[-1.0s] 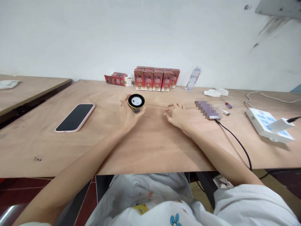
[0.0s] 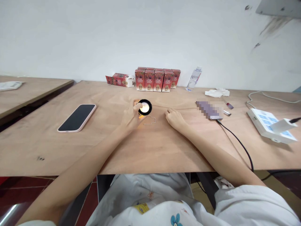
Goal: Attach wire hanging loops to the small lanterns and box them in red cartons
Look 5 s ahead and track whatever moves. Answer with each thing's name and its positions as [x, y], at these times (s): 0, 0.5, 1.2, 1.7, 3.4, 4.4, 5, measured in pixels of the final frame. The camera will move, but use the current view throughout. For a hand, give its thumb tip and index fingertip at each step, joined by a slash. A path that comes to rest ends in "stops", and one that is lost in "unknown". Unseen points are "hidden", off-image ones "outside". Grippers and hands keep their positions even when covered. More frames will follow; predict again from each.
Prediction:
small brass and black lantern: [144, 108] [148, 112] [152, 116] [151, 115] [137, 108] [140, 110] [140, 110]
thin wire hanging loop: [150, 120] [150, 120] hidden hidden [146, 126] [154, 118] [154, 118]
left hand: [147, 113]/[141, 107] [147, 115]/[146, 104] [152, 118]/[152, 110] [153, 120]/[150, 110] [134, 101]/[129, 102] [138, 104]/[136, 105] [137, 103]/[136, 105]
right hand: [169, 115]/[167, 116] [163, 110]/[162, 111] [158, 115]/[157, 118] [158, 118]/[152, 118] [153, 120]/[152, 124] [158, 115]/[157, 117] [158, 115]/[157, 117]

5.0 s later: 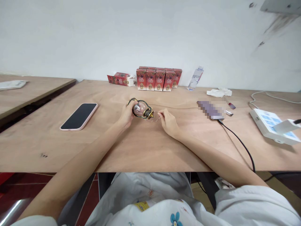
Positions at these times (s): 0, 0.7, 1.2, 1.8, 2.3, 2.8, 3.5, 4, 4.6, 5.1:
small brass and black lantern: [141, 109] [143, 111] [142, 106] [147, 103] [159, 111] [175, 104] stops
red lantern carton: [121, 79] [121, 79] [121, 79] [121, 79] [121, 79] [121, 79] [121, 79] [118, 78] [111, 82] [123, 89]
left hand: [138, 102]/[137, 104] [140, 103]/[141, 101] [140, 101]/[137, 98] [149, 107]/[143, 106] [161, 123]/[156, 112] [136, 98]/[133, 96] [133, 85]/[135, 81] [131, 86]/[132, 80] [126, 88]/[127, 87] [124, 96]/[127, 97]
right hand: [159, 114]/[158, 117] [159, 115]/[157, 118] [158, 115]/[159, 115] [150, 132]/[143, 131] [160, 109]/[158, 108] [172, 104]/[181, 99] [152, 130]/[146, 124] [150, 133]/[143, 130] [149, 133]/[143, 131] [151, 131]/[145, 128]

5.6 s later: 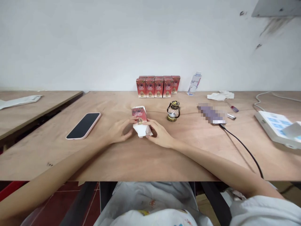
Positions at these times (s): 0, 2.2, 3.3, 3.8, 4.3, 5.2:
red lantern carton: [140, 119] [141, 110] [139, 124] [138, 123] [142, 122] [140, 121]
right hand: [148, 136]/[144, 125] [155, 128]/[151, 128] [153, 132]/[152, 130] [153, 132]/[151, 130] [153, 130]/[153, 129] [153, 128]/[151, 125]

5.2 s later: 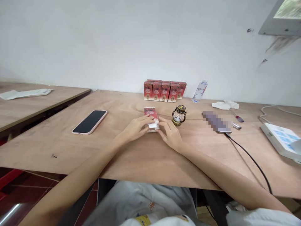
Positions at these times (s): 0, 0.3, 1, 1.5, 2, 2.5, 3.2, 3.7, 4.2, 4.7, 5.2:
red lantern carton: [151, 119] [150, 118] [150, 118] [152, 116] [144, 116] [144, 117] [146, 119] [146, 121] stops
left hand: [149, 125]/[155, 122] [152, 125]/[154, 124] [149, 126]/[155, 123] [157, 135]/[160, 117] [153, 126]/[154, 113] [152, 127]/[156, 117] [155, 130]/[155, 124] [154, 129]/[152, 128] [155, 137]/[160, 127] [155, 133]/[160, 125] [154, 133]/[160, 126]
right hand: [158, 129]/[156, 126] [156, 132]/[154, 129] [165, 135]/[156, 127] [161, 125]/[161, 124] [160, 127]/[155, 120] [165, 123]/[163, 117] [158, 131]/[159, 120] [160, 132]/[156, 123] [158, 133]/[161, 128] stops

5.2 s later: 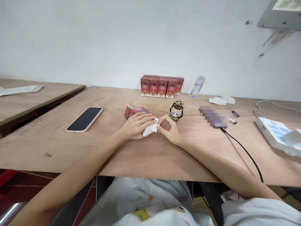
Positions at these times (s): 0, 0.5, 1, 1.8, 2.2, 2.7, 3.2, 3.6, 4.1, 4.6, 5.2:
small brass and black lantern: [176, 110] [176, 110] [176, 110] [176, 110] [176, 110] [176, 110] [176, 110] [181, 103] [150, 93] [156, 98] [154, 104]
red lantern carton: [141, 118] [141, 119] [141, 119] [148, 116] [151, 123] [152, 122] [156, 117] [154, 118] [153, 121] stops
left hand: [152, 129]/[157, 122] [153, 130]/[157, 122] [152, 130]/[157, 123] [149, 118]/[141, 98] [147, 119]/[143, 104] [156, 128]/[146, 110] [156, 126]/[145, 105] [154, 122]/[141, 102] [156, 125]/[144, 105] stops
right hand: [156, 128]/[160, 125] [156, 127]/[159, 125] [153, 129]/[156, 127] [152, 133]/[149, 134] [149, 144]/[144, 133] [159, 124]/[158, 111] [171, 113]/[180, 99] [181, 101]/[189, 90] [152, 82]/[149, 74] [151, 103]/[157, 81] [150, 110]/[154, 98]

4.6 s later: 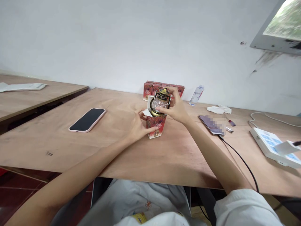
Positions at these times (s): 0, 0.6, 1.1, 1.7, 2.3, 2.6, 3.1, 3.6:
small brass and black lantern: [160, 104] [159, 109] [157, 117] hidden hidden hidden hidden hidden
red lantern carton: [156, 124] [155, 125] [157, 125] [156, 126] [154, 121] [161, 115] [183, 98] [176, 95]
left hand: [157, 128]/[145, 110] [157, 129]/[146, 109] [156, 129]/[150, 106] [155, 129]/[154, 115] [154, 125]/[146, 109] [154, 119]/[148, 108] [148, 99]/[139, 93] [149, 94]/[145, 90]
right hand: [155, 108]/[162, 88] [153, 115]/[158, 103] [169, 106]/[157, 105] [158, 111]/[149, 103] [151, 123]/[145, 109] [161, 116]/[156, 103] [179, 101]/[185, 93] [170, 97]/[172, 94]

